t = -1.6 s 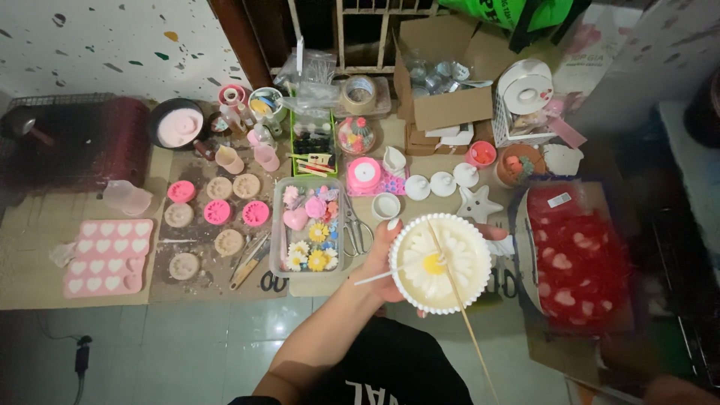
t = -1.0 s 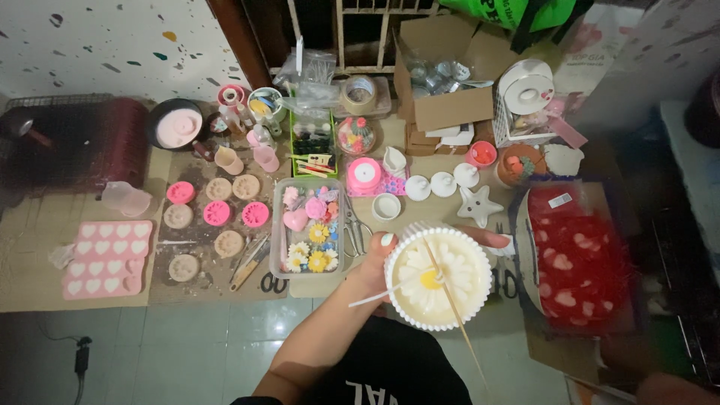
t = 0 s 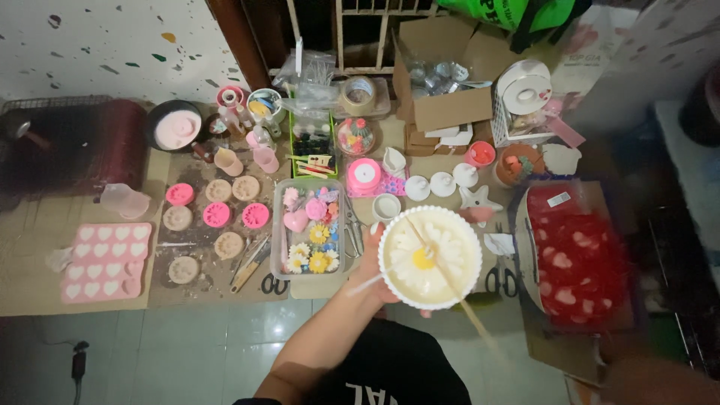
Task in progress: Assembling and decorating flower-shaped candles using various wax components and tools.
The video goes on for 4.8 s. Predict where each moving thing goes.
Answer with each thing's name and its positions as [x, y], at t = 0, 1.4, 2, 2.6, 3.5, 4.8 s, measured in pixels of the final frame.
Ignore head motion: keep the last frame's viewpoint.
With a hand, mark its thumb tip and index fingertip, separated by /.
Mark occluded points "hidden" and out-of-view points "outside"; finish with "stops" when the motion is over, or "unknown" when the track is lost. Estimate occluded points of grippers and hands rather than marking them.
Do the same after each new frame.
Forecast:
white ribbed candle cup: [430, 258] [454, 240] [453, 238] [456, 241] [449, 224] [365, 220]
white wax daisy with wick: [425, 258] [453, 242] [453, 240] [457, 244] [450, 224] [367, 220]
long wooden skewer: [456, 290] [533, 202] [531, 199] [537, 203] [497, 192] hidden
left hand: [363, 221]/[468, 226] [432, 268]/[437, 181] [426, 267]/[437, 178] [430, 271]/[438, 179] [430, 256]/[432, 188] [336, 217]/[347, 195]
right hand: outside/[712, 374] [445, 258]/[493, 209] [444, 254]/[487, 204] [445, 255]/[493, 207] [520, 224]/[501, 188] [435, 231]/[435, 222]

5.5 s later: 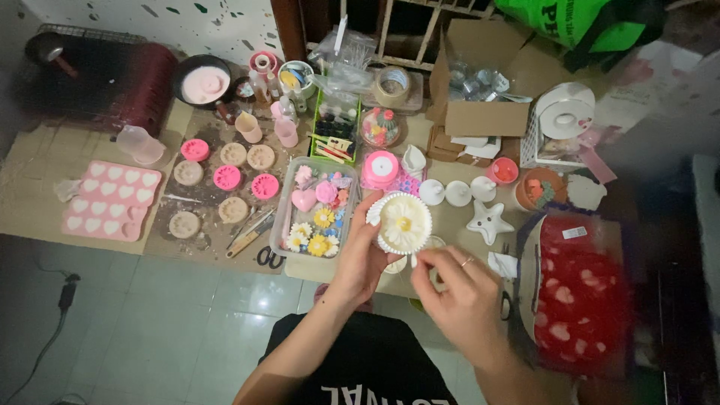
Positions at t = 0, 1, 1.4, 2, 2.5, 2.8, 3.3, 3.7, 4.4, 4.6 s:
white ribbed candle cup: [402, 224] [407, 235] [412, 236] [388, 228] [147, 199] [119, 174] [136, 154] [172, 161] [201, 177] [202, 177]
white wax daisy with wick: [404, 224] [405, 234] [412, 236] [388, 228] [150, 197] [120, 175] [137, 155] [173, 161] [202, 177] [203, 177]
knife with wooden handle: [252, 234] [252, 234] [252, 234] [252, 234] [252, 234] [252, 234] [284, 235] [335, 237] [262, 221] [270, 219]
left hand: [376, 221]/[381, 194] [385, 225]/[398, 202] [386, 226]/[399, 205] [361, 217]/[380, 199] [105, 214]/[136, 183] [74, 185]/[99, 150] [125, 191]/[132, 126] [170, 196]/[164, 130] [205, 215]/[192, 144] [205, 215]/[194, 145]
right hand: [422, 263]/[425, 256] [421, 242]/[411, 229] [424, 226]/[433, 223] [445, 202]/[449, 193] [326, 268]/[325, 266] [271, 259]/[266, 250] [237, 262]/[236, 245] [284, 306]/[300, 299] [259, 225]/[290, 220] [274, 221]/[301, 217]

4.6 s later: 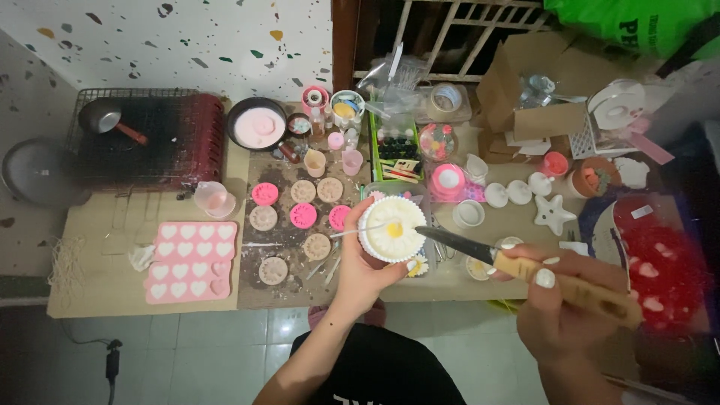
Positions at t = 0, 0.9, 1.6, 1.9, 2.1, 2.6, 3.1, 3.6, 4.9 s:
white ribbed candle cup: [393, 230] [394, 224] [400, 221] [402, 223] [401, 222] [395, 223] [370, 221] [318, 214] [336, 228]
white wax daisy with wick: [394, 230] [396, 224] [399, 219] [398, 219] [398, 220] [397, 221] [371, 221] [319, 214] [337, 228]
knife with wooden handle: [509, 263] [526, 234] [502, 221] [499, 219] [500, 221] [511, 225] [536, 236] [352, 282] hidden
left hand: [407, 266]/[374, 198] [409, 260]/[376, 195] [413, 259]/[385, 193] [411, 261]/[386, 193] [411, 260]/[385, 194] [407, 259]/[381, 196] [382, 254]/[351, 197] [339, 244]/[297, 190] [353, 261]/[314, 199]
right hand: [545, 268]/[565, 260] [577, 226]/[583, 223] [545, 215]/[539, 210] [541, 212]/[538, 208] [543, 213]/[538, 207] [554, 222]/[548, 214] [567, 246]/[576, 235] [354, 303]/[346, 288] [329, 288]/[325, 265]

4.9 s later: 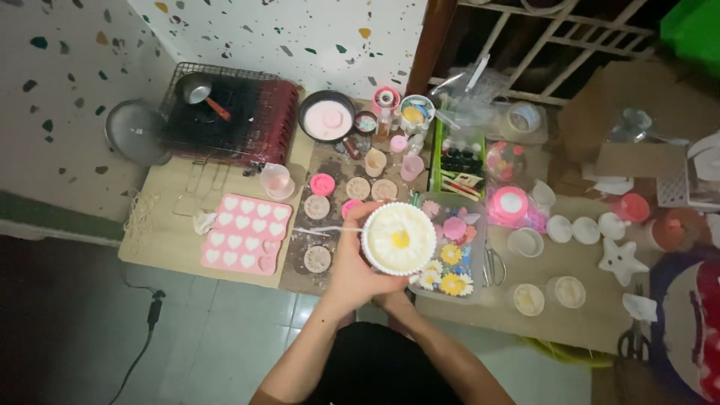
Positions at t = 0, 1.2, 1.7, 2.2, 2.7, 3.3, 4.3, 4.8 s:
white ribbed candle cup: [398, 239] [452, 267] [459, 277] [463, 286] [440, 283] [409, 266] [379, 284] [383, 275]
white wax daisy with wick: [399, 239] [448, 263] [455, 272] [458, 280] [446, 280] [418, 261] [380, 284] [383, 276]
knife with wooden handle: hidden hidden [580, 298] [544, 325] [540, 352] [506, 316] [421, 302] [427, 301]
left hand: [410, 275]/[380, 205] [457, 292]/[437, 225] [462, 308]/[448, 235] [463, 319]/[456, 246] [445, 311]/[434, 242] [417, 293]/[401, 230] [388, 298]/[372, 269] [382, 292]/[377, 269]

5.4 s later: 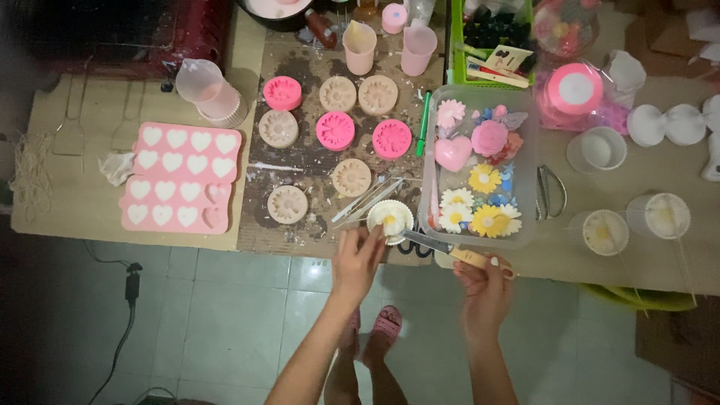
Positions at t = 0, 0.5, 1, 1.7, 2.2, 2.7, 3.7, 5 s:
white wax daisy with wick: [389, 220] [388, 219] [389, 217] [385, 213] [373, 202] [370, 202] [412, 236] [606, 394]
knife with wooden handle: [454, 252] [457, 251] [459, 253] [469, 261] [447, 300] [416, 232] hidden hidden
left hand: [382, 243]/[380, 226] [379, 238]/[382, 221] [378, 227]/[381, 212] [373, 226]/[372, 207] [360, 212]/[357, 198] [353, 214]/[352, 201] [379, 251]/[390, 245] outside/[544, 374]
right hand: [495, 261]/[488, 254] [498, 262]/[491, 255] [499, 267]/[493, 258] [515, 278]/[510, 268] [458, 341]/[460, 330] [414, 266]/[412, 257] [416, 259]/[410, 236] outside

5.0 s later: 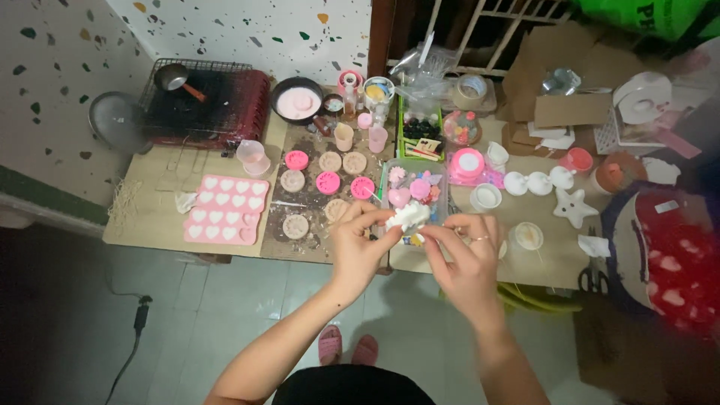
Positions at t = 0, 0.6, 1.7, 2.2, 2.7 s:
white wax daisy with wick: [408, 217] [351, 205] [307, 135] [328, 145] [332, 152]
left hand: [398, 230]/[395, 216] [337, 212]/[335, 204] [294, 137]/[294, 141] [315, 147]/[320, 149] [318, 155]/[322, 154]
right hand: [426, 240]/[426, 229] [425, 219]/[429, 210] [379, 230]/[384, 236] [364, 250]/[372, 250] [377, 258]/[382, 260]

